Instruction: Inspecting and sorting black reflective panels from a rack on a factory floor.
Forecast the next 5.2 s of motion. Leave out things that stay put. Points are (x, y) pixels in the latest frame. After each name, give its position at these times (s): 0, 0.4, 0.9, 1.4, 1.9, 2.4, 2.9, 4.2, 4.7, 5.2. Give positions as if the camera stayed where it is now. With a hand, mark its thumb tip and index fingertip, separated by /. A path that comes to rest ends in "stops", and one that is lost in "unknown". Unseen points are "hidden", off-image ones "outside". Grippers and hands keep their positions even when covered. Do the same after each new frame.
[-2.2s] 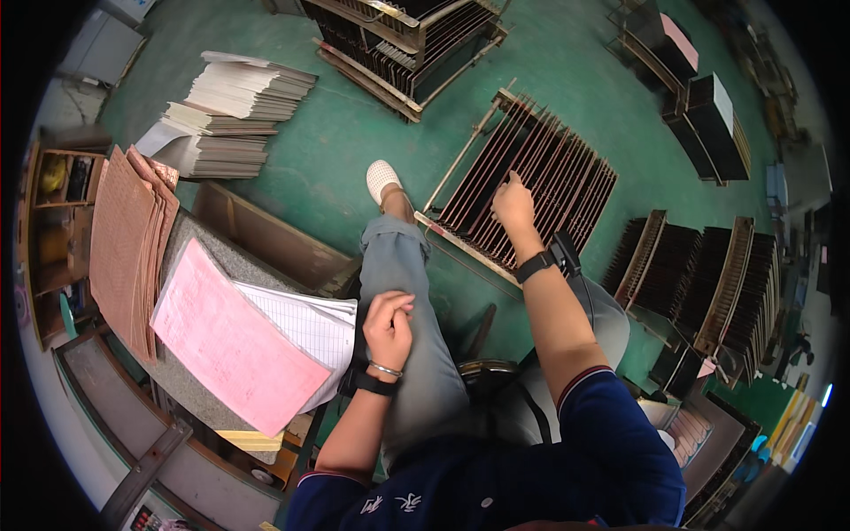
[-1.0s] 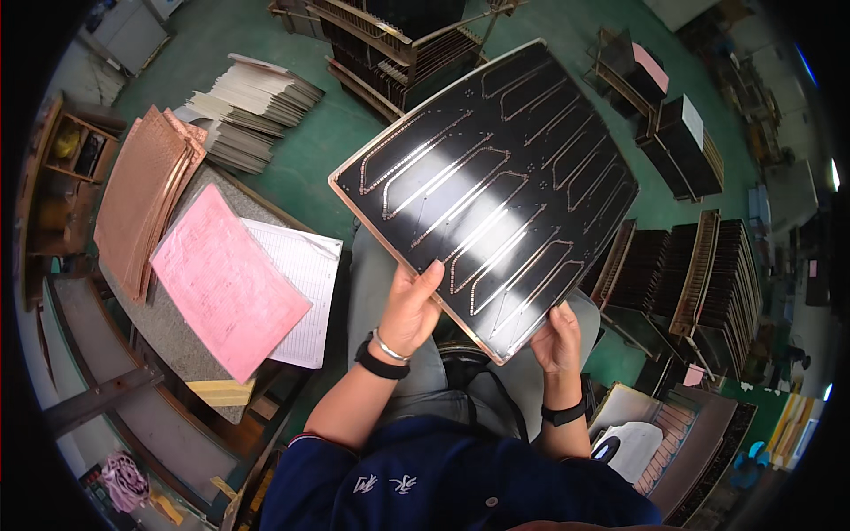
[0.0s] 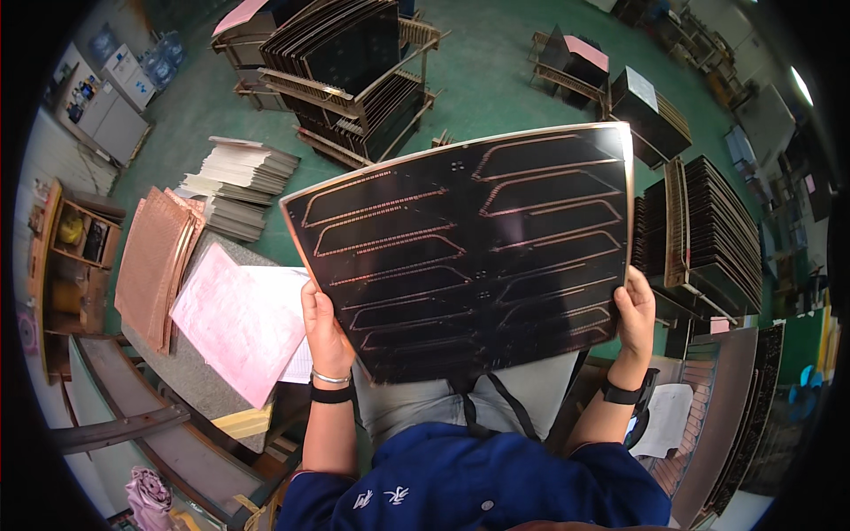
black panel with copper traces: (474, 255) (492, 268) (447, 235) (445, 224) (432, 216) (438, 217) (456, 220) (443, 181) hidden hidden
black panel with copper traces: hidden hidden hidden hidden hidden hidden hidden hidden (437, 196) (472, 175)
left hand: (325, 294)/(327, 283) (349, 298)/(342, 281) (354, 295)/(374, 274) (371, 302)/(376, 280) (365, 308)/(367, 283) (373, 308)/(374, 281) (381, 297)/(388, 275) (362, 285)/(371, 278) (366, 288)/(373, 281) (370, 278)/(379, 272)
right hand: (620, 290)/(617, 262) (638, 266)/(624, 252) (584, 266)/(570, 249) (595, 281)/(570, 265) (573, 298)/(557, 285) (564, 298)/(551, 286) (565, 299)/(553, 291) (439, 207)/(452, 193) (423, 220)/(430, 219) (539, 199)/(531, 197)

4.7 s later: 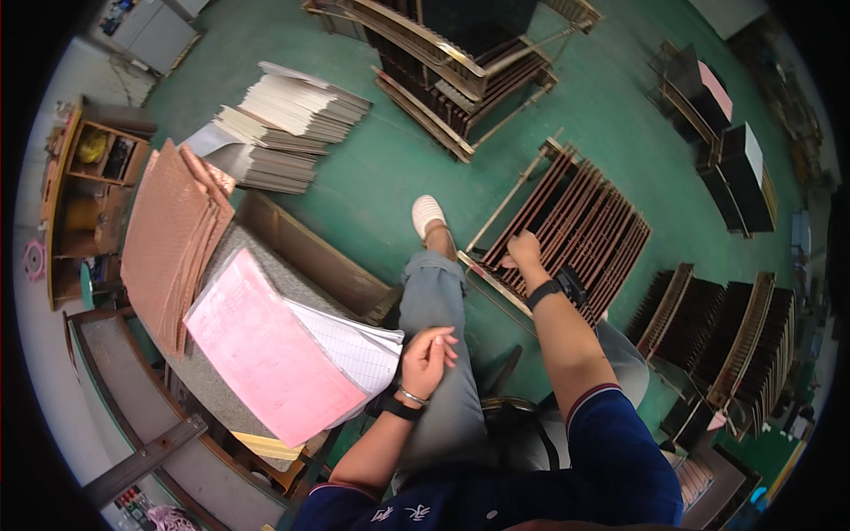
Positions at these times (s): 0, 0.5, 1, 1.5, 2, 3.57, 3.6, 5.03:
black panel with copper traces: (538, 212) (613, 248) (581, 300) (574, 397) (571, 407) (570, 375) (575, 361) (639, 264)
left hand: (441, 337)/(451, 329) (450, 329)/(462, 321) (475, 394)/(478, 359) (421, 412)/(443, 383) (415, 407)/(434, 381) (430, 428)/(452, 389) (434, 430)/(465, 395) (447, 325)/(455, 313)
right hand: (515, 238)/(520, 234) (669, 316)/(661, 306) (655, 384)/(648, 358) (697, 417)/(695, 387) (691, 424)/(691, 393) (659, 407)/(656, 383) (653, 412)/(654, 384) (630, 322)/(625, 335)

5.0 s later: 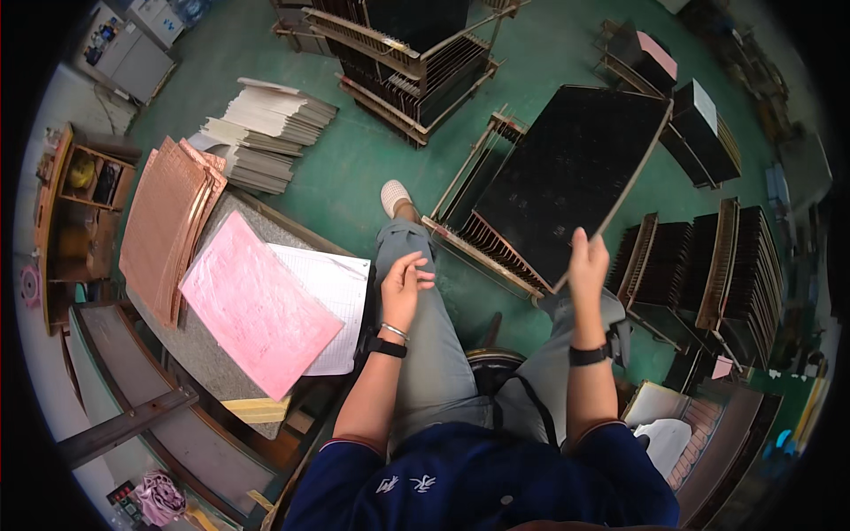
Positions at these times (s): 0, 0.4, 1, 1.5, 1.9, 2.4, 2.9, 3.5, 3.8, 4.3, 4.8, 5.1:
black panel with copper traces: (574, 177) (514, 161) hidden hidden hidden hidden hidden hidden hidden hidden hidden hidden
black panel with copper traces: hidden hidden hidden (495, 150) (534, 165) (527, 238) (545, 272) (547, 291) (550, 291) (539, 309) (558, 313) (559, 368)
left hand: (413, 264)/(419, 253) (407, 263)/(417, 255) (407, 270)/(418, 264) (405, 269)/(416, 262) (458, 268)/(464, 245) (400, 303)/(406, 269) (410, 317)/(420, 279) (382, 308)/(389, 278) (377, 309)/(384, 280) (389, 347)/(383, 306) (372, 327)/(371, 303) (413, 342)/(404, 333)
right hand: (579, 229)/(580, 246) (504, 198)/(531, 175) (470, 190)/(484, 177) (504, 173)/(508, 171) (611, 261)/(599, 243) (673, 286)/(669, 260) (679, 323)/(687, 294) (690, 341)/(694, 312) (687, 342)/(689, 313) (665, 339)/(660, 319) (670, 331)/(675, 306) (682, 333)/(688, 321)

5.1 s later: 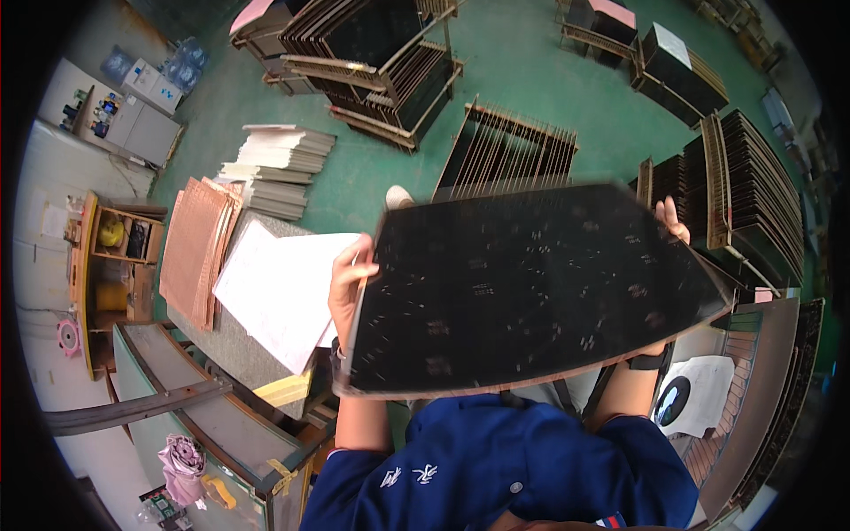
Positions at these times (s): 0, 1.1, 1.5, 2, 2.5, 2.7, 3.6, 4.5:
black panel with copper traces: (525, 285) (513, 238) (500, 234) (506, 233) (507, 222) (508, 232) (519, 108) (466, 147)
left hand: (382, 278)/(371, 269) (371, 262)/(367, 238) (356, 265)/(350, 242) (369, 268)/(347, 237) (380, 262)/(364, 229) (396, 253)/(397, 231) (401, 250)/(399, 192) (258, 248)/(233, 200)
right hand: (667, 239)/(670, 225) (633, 239)/(640, 218) (643, 241)/(641, 217) (642, 244)/(644, 223) (643, 238)/(644, 215) (666, 222)/(638, 191) (539, 162)/(541, 152) (468, 157)/(481, 139)

